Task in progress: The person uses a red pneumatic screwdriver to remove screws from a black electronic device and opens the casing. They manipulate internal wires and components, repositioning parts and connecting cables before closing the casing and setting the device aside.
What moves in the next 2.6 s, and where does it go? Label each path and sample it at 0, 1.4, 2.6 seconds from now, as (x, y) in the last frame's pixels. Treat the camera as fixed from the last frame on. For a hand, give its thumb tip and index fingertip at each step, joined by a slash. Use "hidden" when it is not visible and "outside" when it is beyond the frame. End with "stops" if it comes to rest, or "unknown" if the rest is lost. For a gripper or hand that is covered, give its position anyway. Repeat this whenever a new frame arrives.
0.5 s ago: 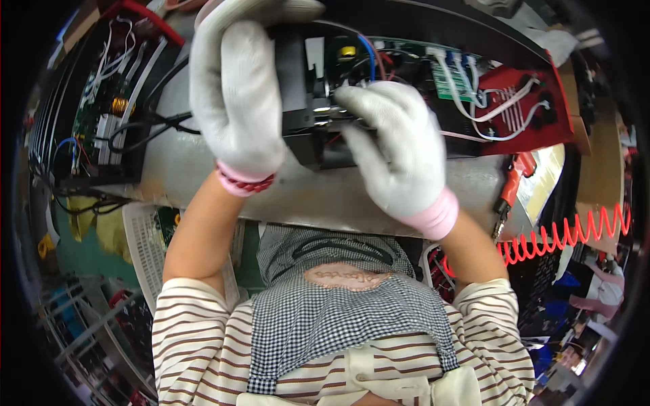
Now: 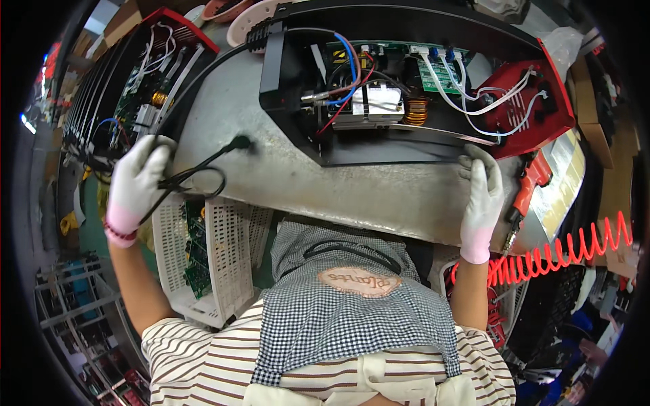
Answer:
black electronic device with red end panel and attached power cord: (401, 89) (299, 149) (181, 112)
left hand: (164, 149)/(169, 148) (178, 167)/(205, 166) (130, 171)/(139, 161)
right hand: (478, 163)/(473, 148) (422, 152)/(430, 130) (249, 135)/(251, 85)

